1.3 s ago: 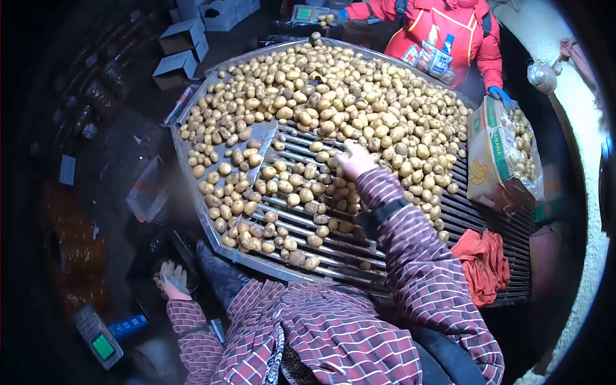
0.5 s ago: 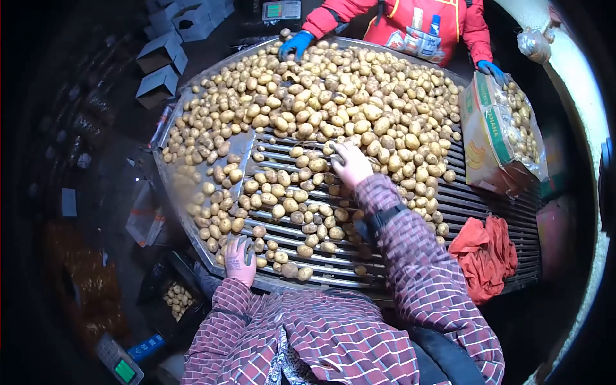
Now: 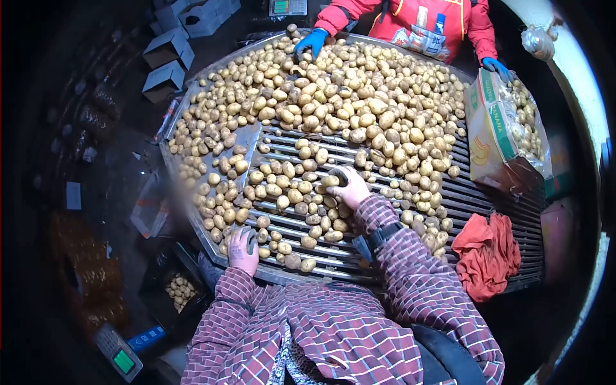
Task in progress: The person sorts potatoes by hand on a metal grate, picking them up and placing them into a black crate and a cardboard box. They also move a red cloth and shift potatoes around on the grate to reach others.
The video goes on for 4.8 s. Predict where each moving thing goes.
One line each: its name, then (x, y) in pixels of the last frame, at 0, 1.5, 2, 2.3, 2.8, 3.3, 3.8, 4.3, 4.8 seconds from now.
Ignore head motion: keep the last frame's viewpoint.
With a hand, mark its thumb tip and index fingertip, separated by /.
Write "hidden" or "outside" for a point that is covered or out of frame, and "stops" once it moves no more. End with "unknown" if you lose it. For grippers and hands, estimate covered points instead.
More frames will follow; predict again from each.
handful of potatoes: hidden (265, 242) (301, 252) (299, 247) (292, 253) (302, 237) (281, 238) (175, 286) hidden
left hand: (255, 243)/(251, 232) (263, 224)/(269, 225) (306, 240)/(311, 232) (288, 238)/(308, 232) (296, 256)/(304, 240) (308, 247)/(302, 228) (290, 246)/(285, 229) (162, 287)/(167, 279) (167, 281)/(165, 274)
right hand: (329, 191)/(331, 173) (376, 152)/(385, 146) (357, 192)/(367, 179) (343, 164)/(352, 154) (367, 172)/(367, 167) (343, 162)/(348, 138) (357, 180)/(357, 152) (289, 204)/(288, 185) (273, 232)/(273, 213)

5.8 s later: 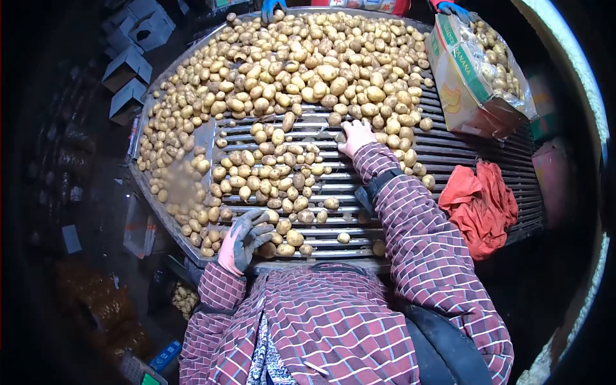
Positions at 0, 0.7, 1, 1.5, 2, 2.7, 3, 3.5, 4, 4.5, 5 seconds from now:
handful of potatoes: hidden (295, 252) (288, 244) (284, 241) (267, 235) (246, 211) (208, 255) (171, 318) hidden hidden hidden
handful of potatoes: hidden hidden hidden hidden (339, 153) (355, 169) (334, 175) hidden hidden hidden hidden
left hand: (246, 220)/(258, 212) (295, 244)/(307, 237) (291, 237)/(298, 231) (268, 223)/(300, 227) (270, 239)/(270, 227) (252, 217)/(245, 203) (201, 248)/(204, 239) (166, 316)/(165, 310) (166, 260)/(168, 249) (291, 255)/(291, 238) (277, 244)/(292, 242)
right hand: (340, 147)/(344, 128) (386, 126)/(406, 112) (371, 158)/(374, 138) (308, 179)/(309, 168) (336, 161)/(336, 141) (364, 162)/(351, 154) (328, 176)/(327, 165) (159, 277)/(160, 257) (400, 206)/(398, 201) (363, 228)/(366, 213) (320, 244)/(319, 218)

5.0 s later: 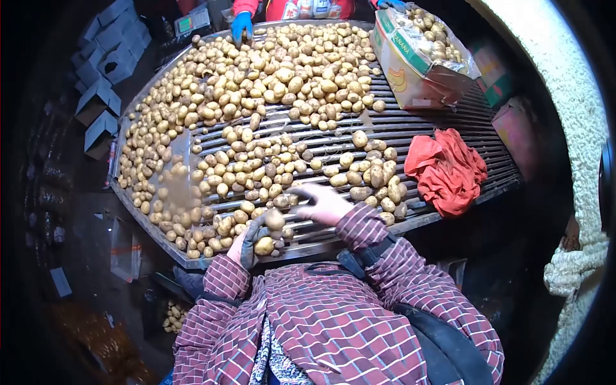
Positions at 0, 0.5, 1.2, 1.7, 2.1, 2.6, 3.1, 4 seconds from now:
red cloth: (446, 170) (446, 170) (446, 170) (446, 170) (446, 170) (446, 170) (449, 167) (460, 167)
handful of potatoes: (269, 236) (270, 238) (252, 221) (242, 217) (209, 228) (161, 311) hidden hidden
oval yellow potato: hidden hidden hidden (353, 168) (346, 171) (177, 269) hidden hidden
left hand: (258, 222)/(272, 221) (251, 220)/(278, 223) (226, 210)/(253, 203) (218, 206)/(245, 200) (183, 226)/(205, 211) (152, 315)/(155, 302) (156, 264)/(154, 256) (234, 213)/(238, 209)
right hand: (298, 213)/(293, 191) (331, 192)/(330, 178) (350, 136)/(358, 122) (348, 180)/(351, 170) (343, 172)/(344, 163) (181, 245)/(178, 239) (403, 158)/(404, 155) (380, 155)/(377, 136)

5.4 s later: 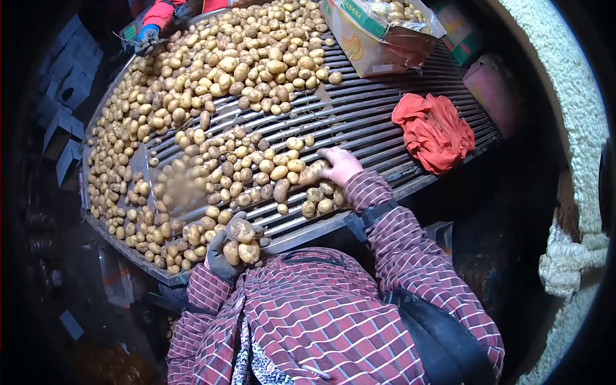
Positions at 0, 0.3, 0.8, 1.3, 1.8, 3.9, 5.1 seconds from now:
long muddy potato: (313, 173) (315, 174) (315, 174) (315, 174) (315, 174) (204, 244) hidden
handful of potatoes: (242, 244) (238, 246) (261, 255) (236, 260) (156, 293) hidden hidden
left hand: (219, 229)/(242, 214) (220, 235)/(240, 219) (237, 253)/(261, 240) (248, 268)/(244, 246) (142, 305)/(150, 291) (173, 251)/(184, 237) (166, 253)/(153, 246)
right hand: (323, 168)/(324, 152) (336, 194)/(341, 181) (283, 232)/(280, 220) (345, 197)/(343, 183) (306, 217)/(302, 196) (229, 241)/(223, 235) (275, 186)/(282, 180)

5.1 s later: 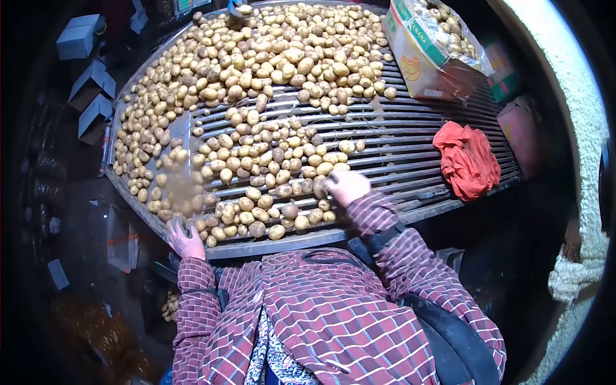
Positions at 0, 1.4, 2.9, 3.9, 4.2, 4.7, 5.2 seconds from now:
left hand: (192, 226)/(180, 216) (192, 227)/(180, 219) (233, 237)/(196, 208) (151, 182)/(130, 166) (173, 218)/(150, 212) (211, 247)/(182, 228) (209, 250)/(192, 241)
right hand: (327, 182)/(333, 178) (230, 193)/(224, 181) (309, 197)/(292, 158) (179, 136)/(172, 117) (261, 117)/(264, 103) (270, 204)/(246, 175) (201, 215)/(183, 196)

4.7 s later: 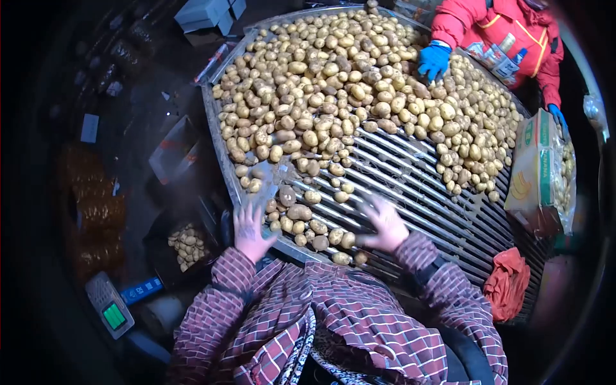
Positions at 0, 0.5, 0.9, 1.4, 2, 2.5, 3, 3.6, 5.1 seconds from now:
left hand: (275, 234)/(260, 201) (272, 234)/(261, 217) (268, 215)/(259, 208) (232, 164)/(224, 152) (335, 67)/(332, 52) (387, 75)/(377, 64) (380, 157)/(382, 133) (432, 103)/(434, 93) (326, 225)/(334, 200)
right hand: (359, 237)/(358, 201) (286, 200)/(281, 173) (350, 216)/(350, 198) (341, 245)/(335, 215) (434, 74)/(431, 75) (398, 71)/(404, 66) (392, 144)/(392, 133) (501, 174)/(505, 167) (478, 161)/(486, 154)

